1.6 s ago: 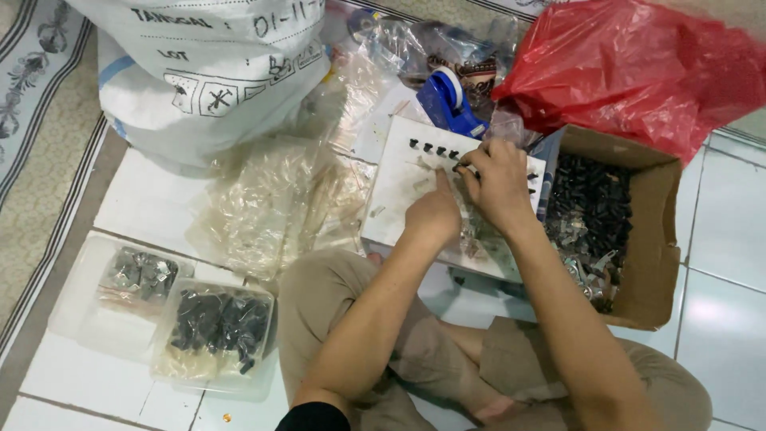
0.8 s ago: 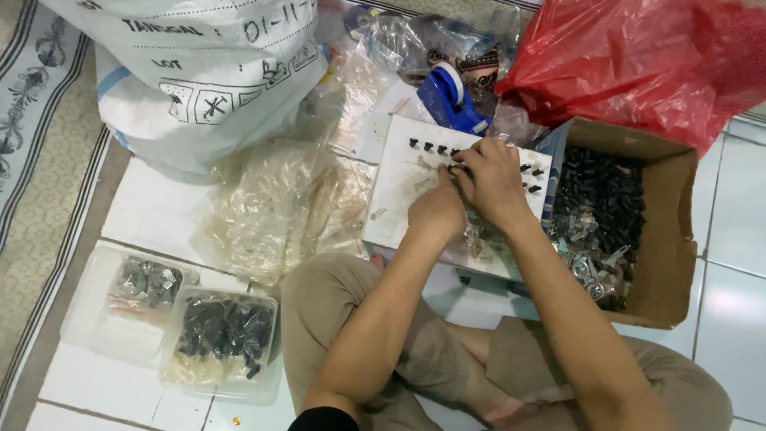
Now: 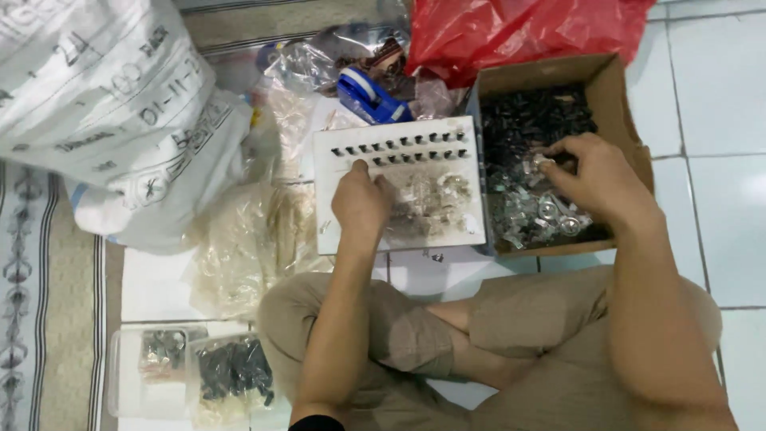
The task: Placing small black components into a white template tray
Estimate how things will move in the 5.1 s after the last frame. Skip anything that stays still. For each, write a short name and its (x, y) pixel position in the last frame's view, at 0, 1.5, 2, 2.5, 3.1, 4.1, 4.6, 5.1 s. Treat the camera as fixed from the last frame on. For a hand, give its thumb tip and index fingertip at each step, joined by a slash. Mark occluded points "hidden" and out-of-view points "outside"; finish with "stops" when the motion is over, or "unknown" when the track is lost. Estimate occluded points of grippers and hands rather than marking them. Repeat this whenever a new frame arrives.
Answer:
small black component: hidden hidden hidden (536, 139) (480, 184) (463, 187) (460, 189) (443, 181)
left hand: (377, 179)/(369, 181) (521, 134)/(522, 138) (529, 149)/(525, 140) (525, 168)/(531, 156) (455, 192)/(453, 179) (460, 191)/(460, 180) (459, 193)/(460, 181) (430, 208)/(424, 184)
right hand: (545, 166)/(550, 155) (552, 154)/(543, 149) (545, 153)/(546, 155) (544, 137)/(541, 132) (486, 190)/(487, 173) (469, 193)/(467, 185) (468, 195)/(464, 185) (446, 183)/(446, 175)

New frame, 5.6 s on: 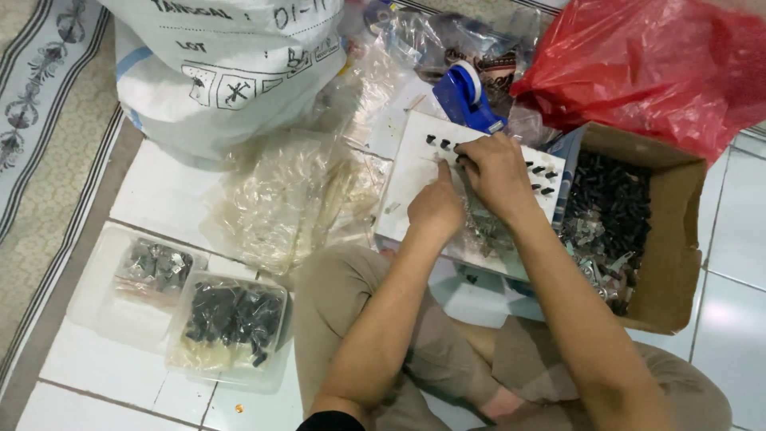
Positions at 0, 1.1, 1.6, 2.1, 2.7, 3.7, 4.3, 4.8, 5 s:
small black component: hidden hidden hidden hidden hidden hidden (620, 227) (616, 211) (594, 212)
left hand: (459, 198)/(441, 166) (454, 205)/(436, 164) (561, 227)/(563, 215) (605, 196)/(603, 193) (598, 213)/(593, 202) (597, 218)/(591, 213) (616, 212)/(602, 215) (555, 219)/(556, 207) (555, 200)/(554, 191)
right hand: (465, 161)/(459, 153) (490, 177)/(492, 153) (593, 273)/(597, 276) (593, 235)/(585, 234) (615, 230)/(610, 215) (605, 228)/(601, 223) (625, 226)/(625, 220) (616, 225)/(623, 208) (597, 219)/(605, 206)

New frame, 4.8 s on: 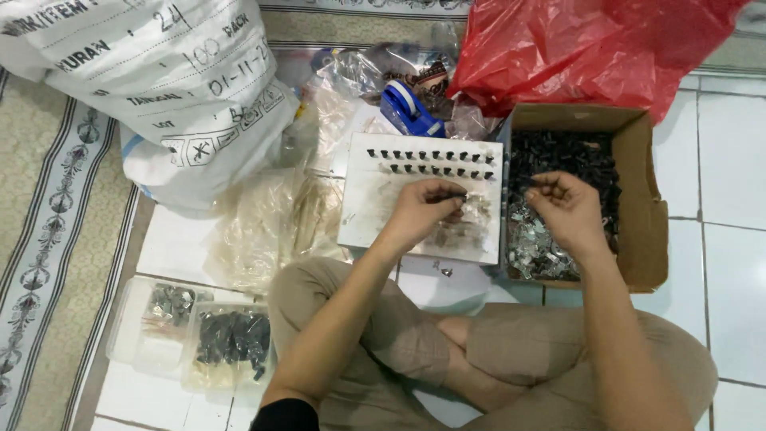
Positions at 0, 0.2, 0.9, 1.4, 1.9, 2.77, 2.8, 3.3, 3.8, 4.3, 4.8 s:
small black component: (528, 183) (497, 189) (496, 181) (489, 181) (489, 184) (476, 181) (473, 180) (383, 166) (382, 166) (386, 177) (386, 177)
left hand: (460, 202)/(462, 191) (456, 186)/(458, 178) (481, 187)/(479, 174) (482, 182)/(480, 172) (486, 184)/(485, 173) (456, 186)/(452, 169) (449, 188)/(443, 168) (367, 212)/(368, 178) (379, 204)/(375, 173) (382, 206)/(376, 173) (399, 185)/(391, 188)
right hand: (531, 196)/(535, 180) (500, 194)/(505, 181) (500, 184)/(505, 173) (496, 184)/(499, 176) (494, 188)/(497, 180) (480, 185)/(484, 175) (479, 183)/(482, 173) (387, 169)/(384, 163) (386, 172)/(383, 166) (387, 172)/(386, 161) (551, 211)/(552, 198)

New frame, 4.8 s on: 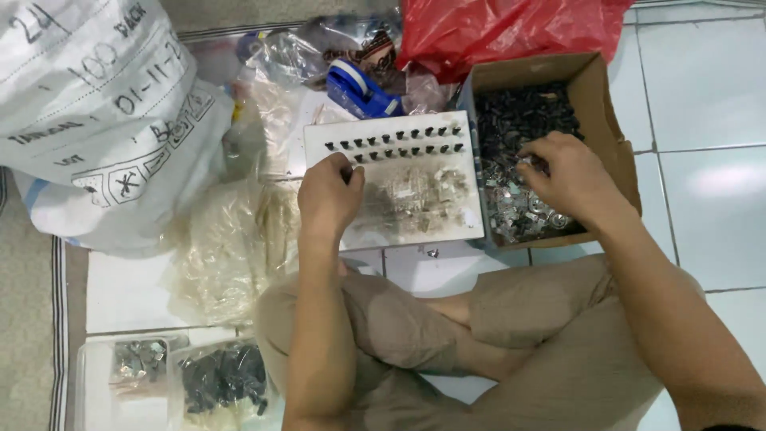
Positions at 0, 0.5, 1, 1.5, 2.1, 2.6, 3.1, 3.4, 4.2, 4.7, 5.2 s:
small black component: hidden hidden hidden hidden hidden (544, 132) (480, 168) (475, 169) (474, 176) (477, 170) (458, 163)
left hand: (361, 174)/(352, 178) (511, 174)/(513, 164) (509, 149)/(511, 147) (518, 154)/(520, 149) (515, 155)/(508, 156) (543, 155)/(539, 148) (449, 175)/(447, 160) (457, 176)/(455, 161) (471, 178)/(470, 164) (474, 175)/(474, 163) (426, 211)/(412, 174)
right hand: (523, 170)/(522, 156) (555, 173)/(551, 162) (534, 171)/(526, 152) (537, 159)/(530, 155) (540, 164)/(535, 165) (548, 133)/(544, 129) (486, 175)/(482, 165) (480, 171)/(477, 163) (478, 179)/(475, 172) (482, 175)/(480, 167) (464, 170)/(466, 156)

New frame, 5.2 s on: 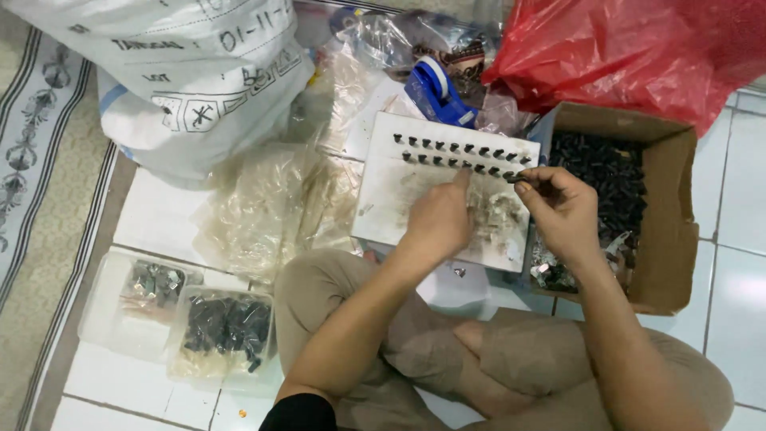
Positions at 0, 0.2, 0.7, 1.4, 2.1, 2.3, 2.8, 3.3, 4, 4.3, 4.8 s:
small black component: (515, 178) (451, 159) (396, 150) (397, 149) (407, 154) stops
left hand: (470, 214)/(467, 175) (386, 192)/(386, 163) (379, 189)/(383, 159) (380, 179)/(383, 153) (464, 147)/(433, 179) (549, 223)/(548, 216) (575, 213)/(584, 204) (577, 205)/(579, 198) (579, 214)/(581, 202) (607, 211)/(615, 201) (518, 209)/(519, 200)
right hand: (519, 186)/(524, 174) (445, 165)/(451, 152) (400, 154)/(400, 147) (398, 158)/(398, 145) (634, 208)/(642, 233) (609, 249)/(618, 249) (596, 223)/(593, 211) (597, 216)/(594, 207) (609, 217)/(601, 219) (631, 199)/(622, 198) (581, 214)/(576, 211)

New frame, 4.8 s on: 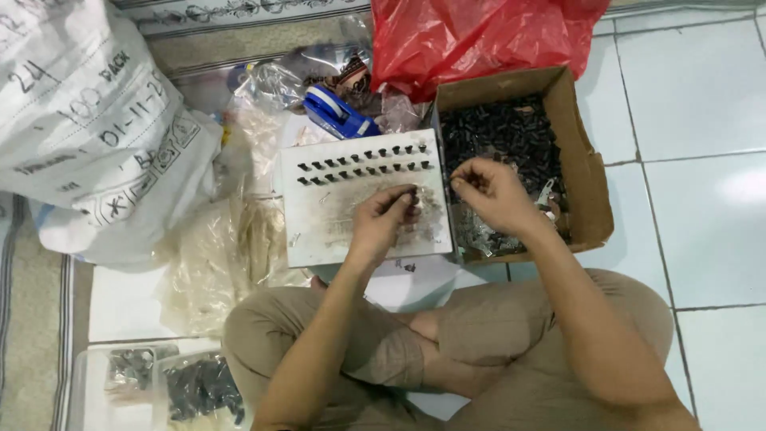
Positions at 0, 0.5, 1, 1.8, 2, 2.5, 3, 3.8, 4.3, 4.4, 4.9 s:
small black component: (454, 180) (442, 176) (436, 184) (436, 182) (445, 173) (437, 185) (437, 188) (438, 175) (429, 179) stops
left hand: (407, 196)/(410, 187) (431, 193)/(427, 179) (433, 193)/(429, 181) (429, 187)/(427, 177) (426, 185)/(424, 175) (432, 188)/(429, 178) (431, 191)/(429, 182) (429, 205)/(420, 180) (430, 208)/(421, 182) (430, 208)/(420, 181) (428, 206)/(415, 178)
right hand: (458, 182)/(454, 182) (445, 181)/(445, 178) (443, 182)/(442, 179) (443, 183)/(437, 178) (449, 179)/(447, 169) (444, 183)/(441, 182) (445, 188)/(439, 185) (442, 181)/(442, 172) (435, 189)/(433, 178) stops

